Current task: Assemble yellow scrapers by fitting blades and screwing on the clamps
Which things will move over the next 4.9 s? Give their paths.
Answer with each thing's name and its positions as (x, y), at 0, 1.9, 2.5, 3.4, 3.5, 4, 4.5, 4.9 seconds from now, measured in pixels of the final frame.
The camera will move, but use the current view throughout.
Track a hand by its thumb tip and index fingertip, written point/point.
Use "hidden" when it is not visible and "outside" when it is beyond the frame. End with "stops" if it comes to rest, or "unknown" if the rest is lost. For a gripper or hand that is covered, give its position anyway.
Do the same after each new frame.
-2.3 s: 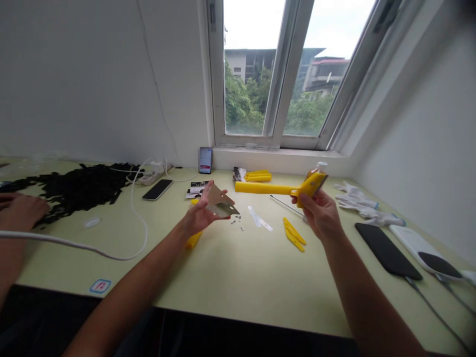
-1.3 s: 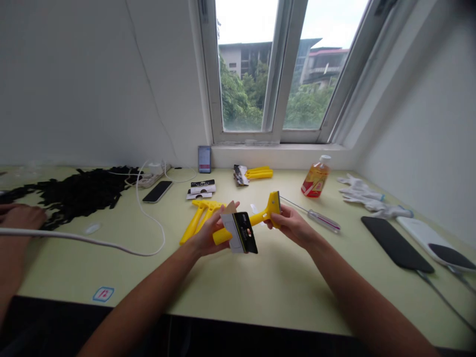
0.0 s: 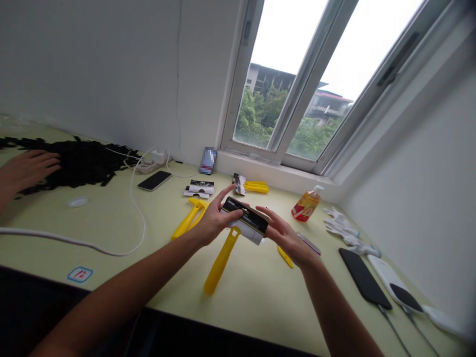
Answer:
assembled yellow scraper: (226, 250) (256, 192) stops
printed cardboard sleeve: (245, 220) (244, 189) stops
yellow scraper handle: (198, 214) (198, 214) (196, 224) (222, 228) (225, 229) (221, 223) (220, 228) (219, 227)
left hand: (245, 211)/(236, 185) (246, 198)/(242, 189) (212, 217)/(209, 210) (240, 219)/(234, 216) (240, 219)/(236, 217) (234, 212)/(232, 200) (234, 215)/(232, 205) (231, 213)/(230, 205)
right hand: (268, 224)/(256, 208) (325, 246)/(311, 225) (265, 233)/(261, 227) (245, 229)/(242, 228) (255, 222)/(253, 222) (253, 223)/(254, 222) (248, 225)/(246, 225) (262, 231)/(260, 229)

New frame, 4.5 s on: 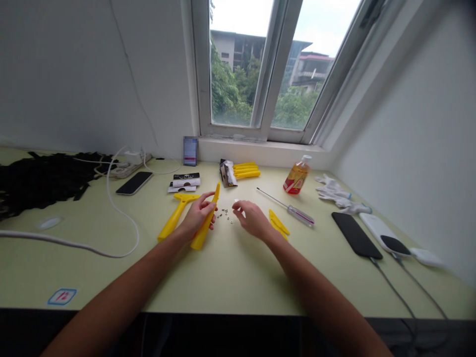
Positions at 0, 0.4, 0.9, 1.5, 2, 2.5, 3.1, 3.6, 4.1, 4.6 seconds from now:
yellow scraper handle: (207, 219) (191, 220) (183, 221) (212, 225) (213, 226) (204, 228) (209, 228) (215, 231) (216, 231) (222, 229)
metal scraper blade: hidden (248, 214) (241, 211) (251, 197) (243, 193) (252, 206) (248, 200) (235, 198) stops
left hand: (217, 203)/(216, 193) (214, 202)/(214, 193) (213, 202)/(214, 193) (225, 214)/(230, 206) (226, 216)/(231, 207) (225, 216)/(231, 207) (227, 216)/(231, 208) (227, 215)/(232, 207) (228, 218)/(235, 208) (230, 221)/(237, 209)
right hand: (237, 210)/(234, 210) (252, 213)/(250, 211) (247, 218)/(246, 216) (249, 201)/(253, 199) (251, 197)/(244, 192) (255, 205)/(247, 204) (248, 201)/(250, 198) (241, 202)/(246, 202) (243, 211)/(246, 203) (241, 211)/(241, 205)

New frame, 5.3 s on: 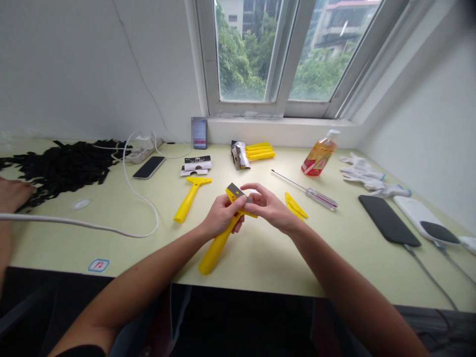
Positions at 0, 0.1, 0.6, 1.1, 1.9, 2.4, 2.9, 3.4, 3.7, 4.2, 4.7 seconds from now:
yellow scraper handle: (225, 230) (224, 231) (223, 232) (217, 219) (220, 224) (222, 227) stops
metal scraper blade: (237, 192) (236, 193) (235, 192) (226, 185) (230, 190) (237, 194) (237, 195) (238, 194) (236, 193) (231, 189) (233, 189)
yellow clamp plate: (297, 204) (297, 204) (297, 204) (297, 205) (298, 206) (280, 192) (276, 188) (248, 191) (241, 190) (234, 199) (230, 198)
left hand: (246, 197)/(245, 208) (245, 196)/(244, 208) (244, 194)/(241, 210) (228, 182)/(227, 194) (232, 186)/(232, 198) (238, 190)/(237, 203) (238, 190)/(238, 203) (227, 183)/(238, 202) (221, 182)/(238, 200) (230, 186)/(236, 202) (239, 193)/(237, 205)
right hand: (243, 206)/(240, 191) (243, 205)/(240, 191) (242, 204)/(241, 190) (261, 197)/(258, 194) (295, 200)/(291, 192) (285, 188)/(289, 184) (280, 190)/(287, 188) (258, 190)/(259, 191) (251, 192)/(248, 190) (243, 196)/(237, 197) (240, 195)/(240, 187)

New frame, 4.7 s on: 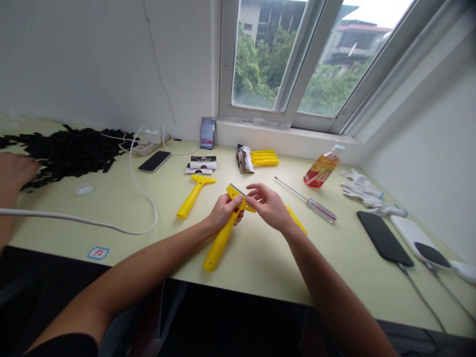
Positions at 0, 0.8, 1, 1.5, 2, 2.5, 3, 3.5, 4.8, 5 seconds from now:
yellow scraper handle: (226, 228) (220, 222) (219, 218) (214, 204) (212, 205) (217, 208) (221, 221) (225, 225) (231, 195) (219, 200)
metal scraper blade: (239, 191) (241, 190) (245, 193) (222, 175) (220, 175) (229, 177) (237, 184) (246, 191) (250, 184) (233, 166)
yellow clamp plate: (239, 199) (240, 198) (241, 198) (220, 180) (219, 180) (227, 182) (233, 186) (247, 201) (245, 188) (231, 173)
small metal nut: hidden hidden hidden hidden (233, 200) (249, 176) (234, 186) hidden hidden hidden
left hand: (246, 195)/(241, 207) (249, 198)/(242, 204) (247, 198)/(241, 205) (225, 176)/(222, 184) (223, 173)/(221, 183) (232, 178)/(228, 186) (246, 191)/(240, 199) (252, 200)/(245, 208) (243, 199)/(243, 180) (236, 183)/(233, 180)
right hand: (246, 198)/(246, 190) (245, 198)/(246, 191) (247, 194)/(248, 190) (242, 197)/(236, 198) (235, 200)/(232, 201) (248, 177)/(248, 178) (236, 187)/(235, 189) (241, 196)/(241, 182) (256, 188)/(249, 186) (249, 196)/(243, 194)

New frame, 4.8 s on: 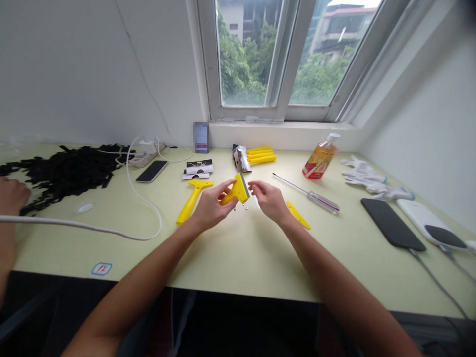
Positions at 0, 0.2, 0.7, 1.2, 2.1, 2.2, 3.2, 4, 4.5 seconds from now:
yellow scraper handle: (227, 198) (215, 204) (215, 205) (218, 208) (219, 209) (218, 210) (224, 218) (221, 222) (222, 214)
metal scraper blade: (245, 184) (225, 168) (223, 171) (226, 174) (228, 176) (227, 176) (238, 184) (241, 189) (235, 184)
yellow clamp plate: (240, 189) (223, 175) (223, 177) (226, 180) (228, 182) (227, 182) (236, 190) (238, 194) (234, 189)
left hand: (240, 201)/(238, 181) (230, 186)/(227, 182) (226, 186)/(224, 190) (230, 189)/(226, 192) (231, 191)/(227, 195) (231, 191)/(228, 195) (241, 199)/(237, 204) (244, 203)/(236, 210) (242, 197)/(234, 203)
right hand: (253, 187)/(246, 186) (247, 196)/(242, 195) (244, 197)/(242, 199) (247, 198)/(247, 199) (253, 203)/(249, 205) (252, 202)/(247, 204) (245, 194)/(245, 193) (245, 200)/(243, 182) (250, 195)/(252, 172)

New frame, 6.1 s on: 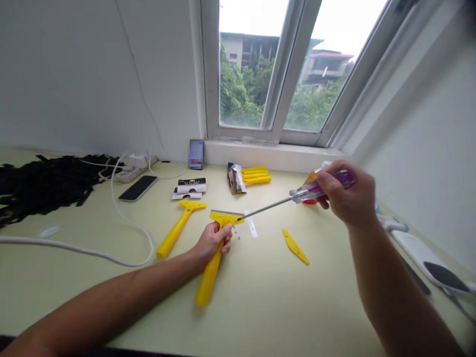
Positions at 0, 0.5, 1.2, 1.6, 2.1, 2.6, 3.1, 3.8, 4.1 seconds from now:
screwdriver with clear purple handle: (296, 196) (288, 202) (285, 205) (279, 213) (280, 216) (281, 212) (276, 213) (282, 218) (277, 213)
right hand: (317, 178)/(324, 188) (302, 180)/(310, 188) (301, 183)/(307, 191) (294, 207)/(302, 199) (294, 215)/(292, 197) (300, 215)/(294, 193) (296, 211)/(291, 191) (296, 216)/(295, 200) (292, 215)/(291, 192)

